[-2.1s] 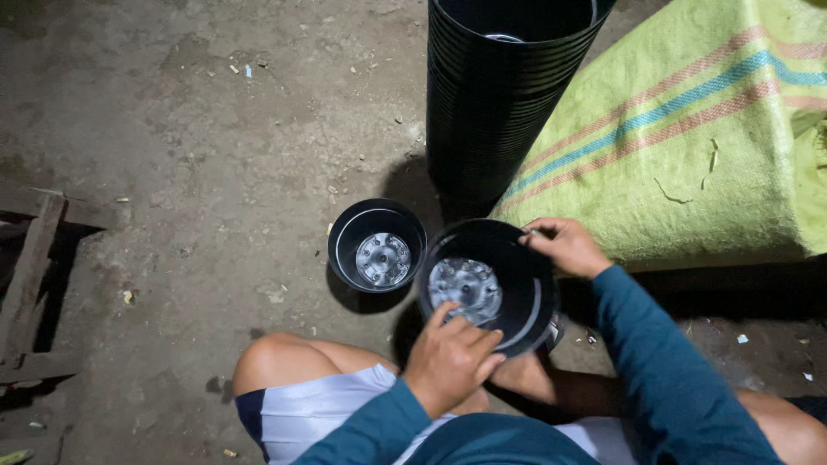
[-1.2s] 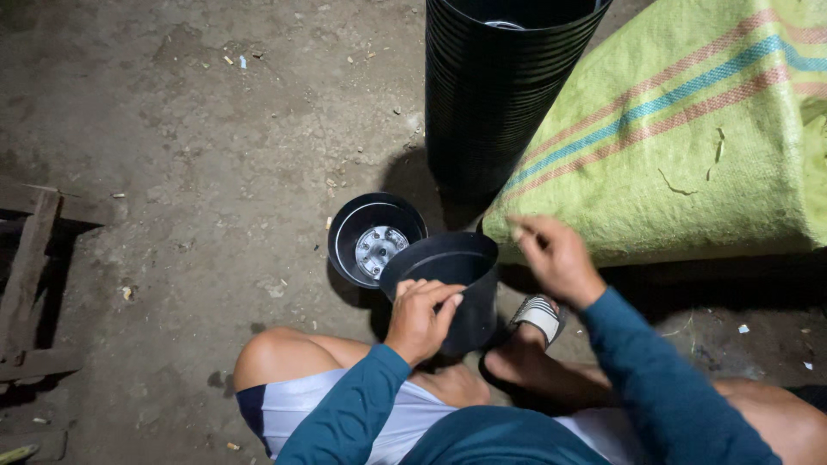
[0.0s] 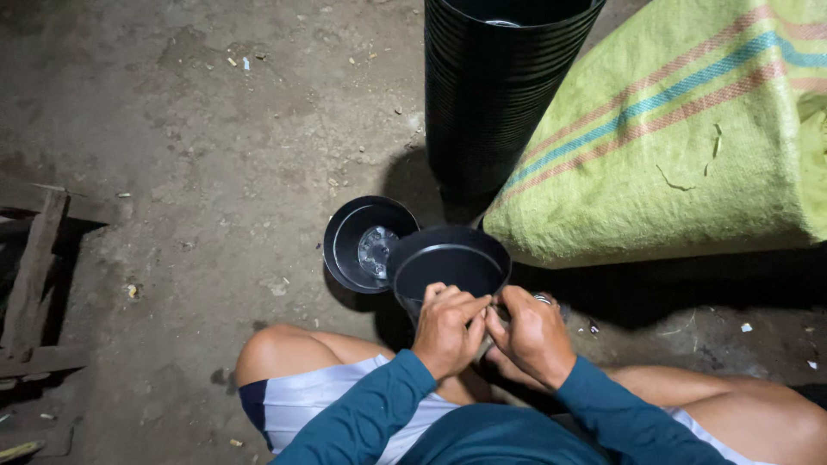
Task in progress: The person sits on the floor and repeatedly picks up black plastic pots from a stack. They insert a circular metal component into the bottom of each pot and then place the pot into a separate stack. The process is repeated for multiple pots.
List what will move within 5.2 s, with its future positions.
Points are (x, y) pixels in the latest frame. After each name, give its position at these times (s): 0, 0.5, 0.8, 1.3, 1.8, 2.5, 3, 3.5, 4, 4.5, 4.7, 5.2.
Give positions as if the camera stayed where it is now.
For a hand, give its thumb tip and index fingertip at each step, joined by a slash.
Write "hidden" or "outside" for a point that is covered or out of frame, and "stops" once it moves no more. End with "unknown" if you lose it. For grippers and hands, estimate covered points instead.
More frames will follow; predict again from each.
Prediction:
black plastic pot: (448, 274) (473, 290) (351, 83) (515, 0) stops
black plastic pot: (367, 243) (367, 243) (367, 243) (367, 243) (364, 242) (444, 275) (439, 262) (430, 255) (413, 230) (464, 247) (475, 265) (440, 269)
small metal blade: (499, 309) (552, 336) hidden hidden hidden (475, 276) (478, 275) (475, 283) (510, 254) (539, 231) (539, 217) (482, 266)
left hand: (482, 317)/(489, 302) (496, 329)/(502, 314) (421, 217)/(428, 180) (503, 50)/(512, 13) (408, 263)/(406, 264) (434, 261)/(436, 257) (451, 268)/(453, 260) (461, 281)/(462, 273) (438, 273)/(441, 261) (447, 324)/(452, 310) (429, 333)/(440, 322) (443, 274)/(445, 266)
right hand: (488, 311)/(502, 307) (547, 346)/(540, 340) (556, 324)/(550, 324) (516, 353)/(517, 348) (512, 348)/(514, 344) (466, 277)/(468, 264) (469, 276)/(471, 265) (466, 282)/(475, 275) (502, 268)/(492, 266) (526, 244)/(531, 244) (532, 239)/(534, 237) (482, 274)/(484, 260)

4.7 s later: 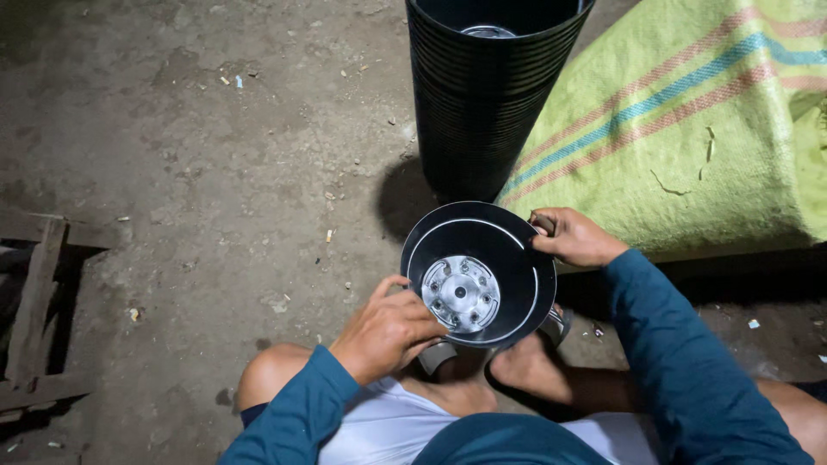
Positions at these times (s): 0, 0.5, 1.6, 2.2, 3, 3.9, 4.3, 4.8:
black plastic pot: (477, 274) (442, 280) (428, 258) (471, 282) (454, 295) (441, 293) (431, 288) (428, 279)
small metal blade: (541, 223) (484, 275) (478, 295) (531, 223) hidden (469, 305) (470, 303) hidden
left hand: (431, 344)/(442, 333) (444, 285)/(446, 275) (454, 307)/(459, 293) (505, 361)/(506, 338) (456, 307)/(457, 300) (452, 299)/(453, 291) (455, 303)/(455, 293) (457, 312)/(458, 298)
right hand: (535, 246)/(536, 243) (484, 284)/(485, 269) (473, 303)/(475, 295) (517, 234)/(520, 237) (530, 218)/(531, 223) (468, 311)/(467, 299) (468, 313)/(471, 302) (464, 312)/(477, 306)

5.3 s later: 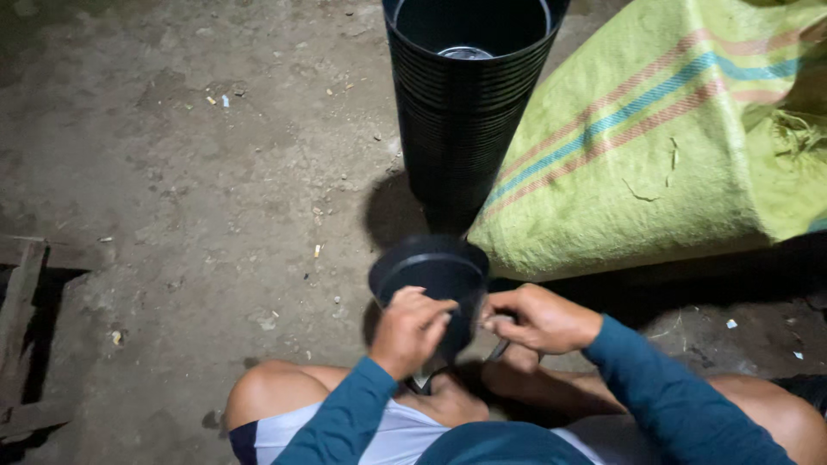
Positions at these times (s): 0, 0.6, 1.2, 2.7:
black plastic pot: (430, 284) (318, 196) (291, 30) outside
left hand: (445, 318)/(451, 306) (318, 259)/(311, 243) (247, 190)/(222, 120) (437, 52)/(446, 37)
right hand: (490, 326)/(488, 318) (778, 235)/(790, 226) (720, 218)/(726, 205) (693, 235)/(695, 210)

